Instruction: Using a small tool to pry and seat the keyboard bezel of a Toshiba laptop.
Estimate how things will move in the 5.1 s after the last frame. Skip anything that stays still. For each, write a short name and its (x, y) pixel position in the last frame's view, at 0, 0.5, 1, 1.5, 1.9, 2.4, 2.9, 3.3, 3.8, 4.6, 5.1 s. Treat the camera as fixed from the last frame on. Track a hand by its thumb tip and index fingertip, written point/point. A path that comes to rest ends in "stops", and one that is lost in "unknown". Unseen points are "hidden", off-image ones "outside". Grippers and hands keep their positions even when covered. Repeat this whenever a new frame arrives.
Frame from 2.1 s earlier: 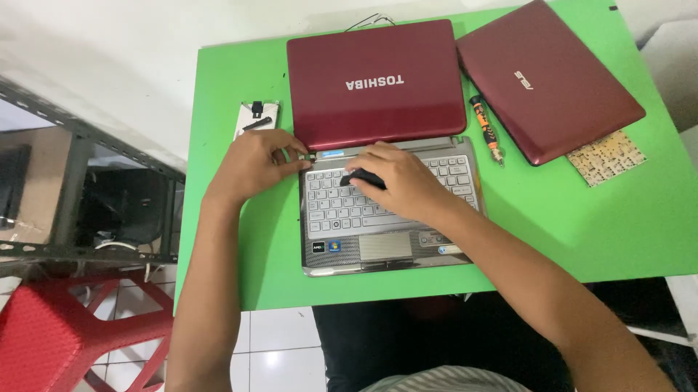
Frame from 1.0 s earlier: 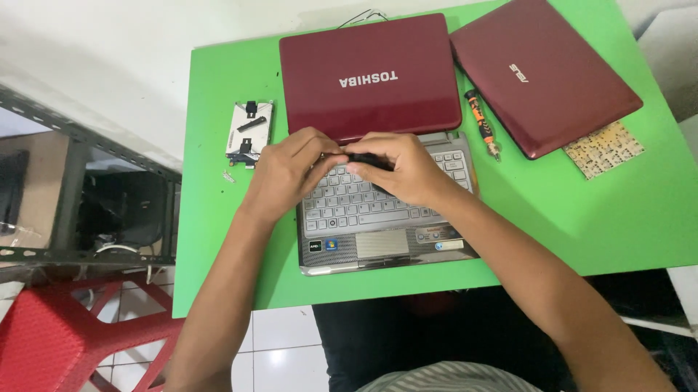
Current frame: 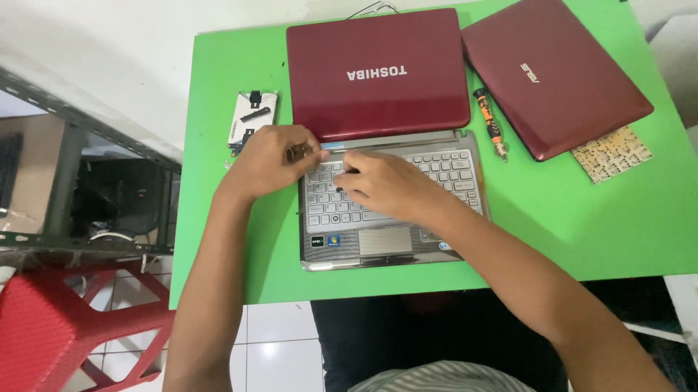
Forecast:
small black hand tool: (350, 172) (343, 172) (346, 179) (337, 171) (339, 175) (340, 173) (355, 167) (354, 172) (371, 163) (358, 175) (386, 167)
right hand: (350, 188)/(346, 188) (344, 191)/(344, 190) (336, 182)/(333, 168) (344, 178)/(336, 180) (345, 179)/(337, 184) (348, 174)/(341, 184) (360, 170)/(354, 178) (358, 173)/(352, 185) (373, 168)/(367, 176) (356, 182)/(354, 187) (385, 185)/(384, 185)

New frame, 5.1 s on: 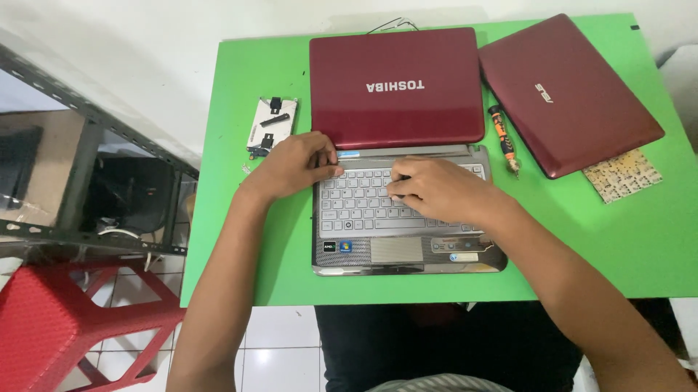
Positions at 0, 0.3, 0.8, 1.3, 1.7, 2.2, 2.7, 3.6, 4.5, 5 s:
small black hand tool: (401, 179) (398, 173) (382, 172) (403, 183) (408, 196) (409, 198) (408, 201) (406, 202) (424, 189) (423, 182)
left hand: (336, 173)/(333, 164) (335, 174)/(332, 163) (333, 174)/(331, 164) (334, 175)/(333, 164) (336, 174)/(334, 164) (340, 181)/(338, 170) (373, 189)/(380, 171) stops
right hand: (399, 196)/(398, 196) (395, 188)/(391, 187) (380, 187)/(376, 186) (404, 185)/(402, 184) (406, 194)/(403, 194) (408, 202)/(406, 199) (402, 203)/(407, 202) (397, 204)/(394, 201) (412, 193)/(409, 191) (415, 188)/(415, 183)

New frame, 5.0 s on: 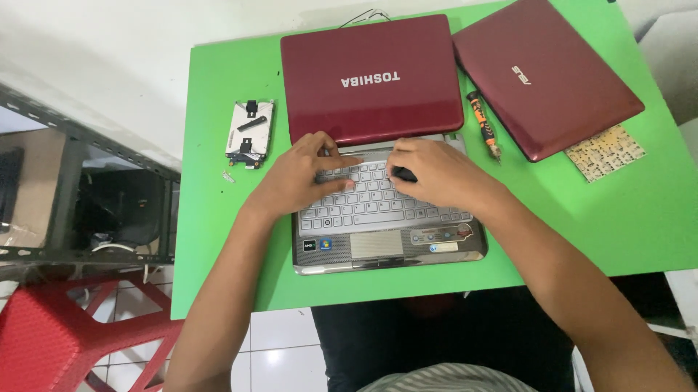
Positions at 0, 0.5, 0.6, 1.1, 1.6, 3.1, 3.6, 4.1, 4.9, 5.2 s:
small black hand tool: (404, 174) (402, 181) (402, 186) (407, 171) (405, 175) (383, 181) (381, 189) (420, 181) (408, 183) (411, 182)
left hand: (353, 185)/(358, 165) (352, 185)/(358, 164) (352, 185)/(358, 164) (353, 185)/(358, 165) (353, 185)/(359, 162) (354, 187)/(360, 164) (352, 186)/(359, 162) (351, 186)/(356, 160) (347, 162)/(341, 157) (354, 159)/(351, 149)
right hand: (395, 181)/(395, 176) (393, 185)/(394, 186) (393, 194)/(393, 190) (394, 174)/(391, 171) (405, 185)/(394, 174) (388, 182)/(385, 178) (386, 193)/(382, 188) (414, 186)/(410, 182) stops

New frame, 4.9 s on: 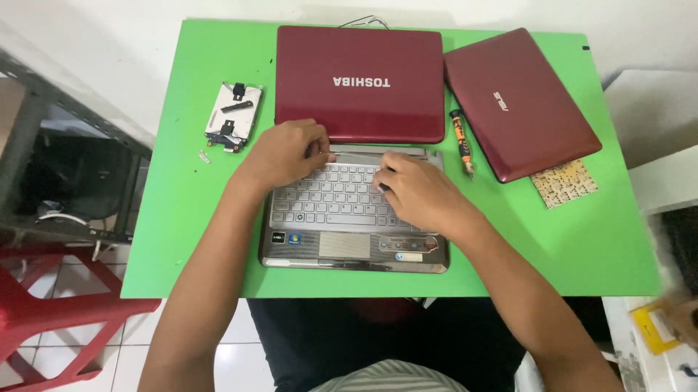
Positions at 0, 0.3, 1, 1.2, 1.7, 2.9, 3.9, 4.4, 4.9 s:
small black hand tool: (384, 187) (387, 187) (386, 194) (406, 192) (409, 192) (411, 182) (393, 183) (416, 185) (418, 191)
left hand: (327, 160)/(322, 154) (334, 157)/(333, 146) (364, 171)/(369, 159) stops
right hand: (388, 192)/(385, 189) (388, 192)/(387, 189) (382, 196)/(377, 195) (400, 198)/(396, 194) (402, 195)/(399, 196) (405, 187)/(406, 184) (387, 187)/(387, 183) (408, 189)/(409, 186) (409, 196)/(407, 195)

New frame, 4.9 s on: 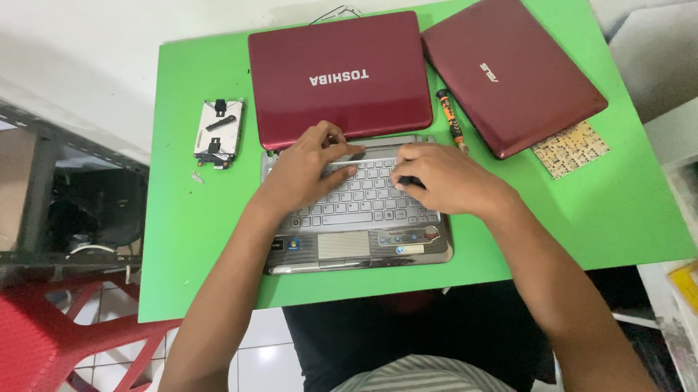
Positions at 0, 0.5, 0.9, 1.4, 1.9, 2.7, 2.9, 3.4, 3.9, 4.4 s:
small black hand tool: (411, 181) (386, 187) (399, 182) (391, 174) (412, 179) (420, 178) (427, 176) (423, 178) (431, 171) (419, 170)
right hand: (402, 187)/(402, 186) (377, 190)/(378, 190) (394, 188)/(396, 188) (386, 174)/(385, 173) (403, 188)/(404, 187) (414, 188)/(418, 187) (417, 186)/(418, 183) (411, 185)/(413, 187) (420, 180)/(417, 177) (410, 178)/(409, 174)

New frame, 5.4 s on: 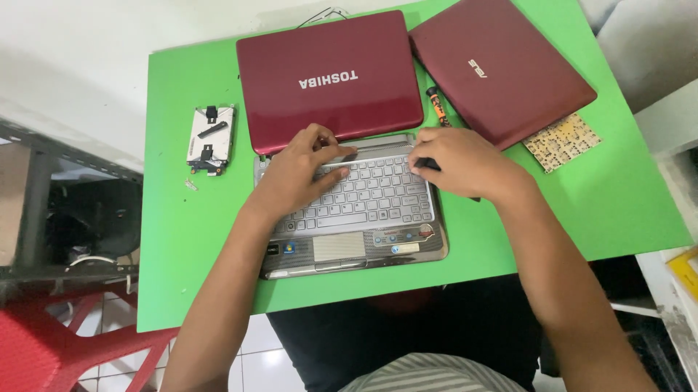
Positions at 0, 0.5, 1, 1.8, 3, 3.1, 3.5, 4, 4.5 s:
small black hand tool: (428, 164) (440, 172) (408, 181) (445, 189) (412, 180) (408, 183) (416, 194) (397, 195) (393, 185)
right hand: (420, 175)/(421, 170) (429, 184)/(425, 178) (402, 188)/(403, 184) (434, 195)/(430, 189) (406, 182)/(399, 176) (400, 183)/(394, 178) (408, 196)/(403, 192) (390, 196)/(386, 194) (386, 188)/(382, 183)

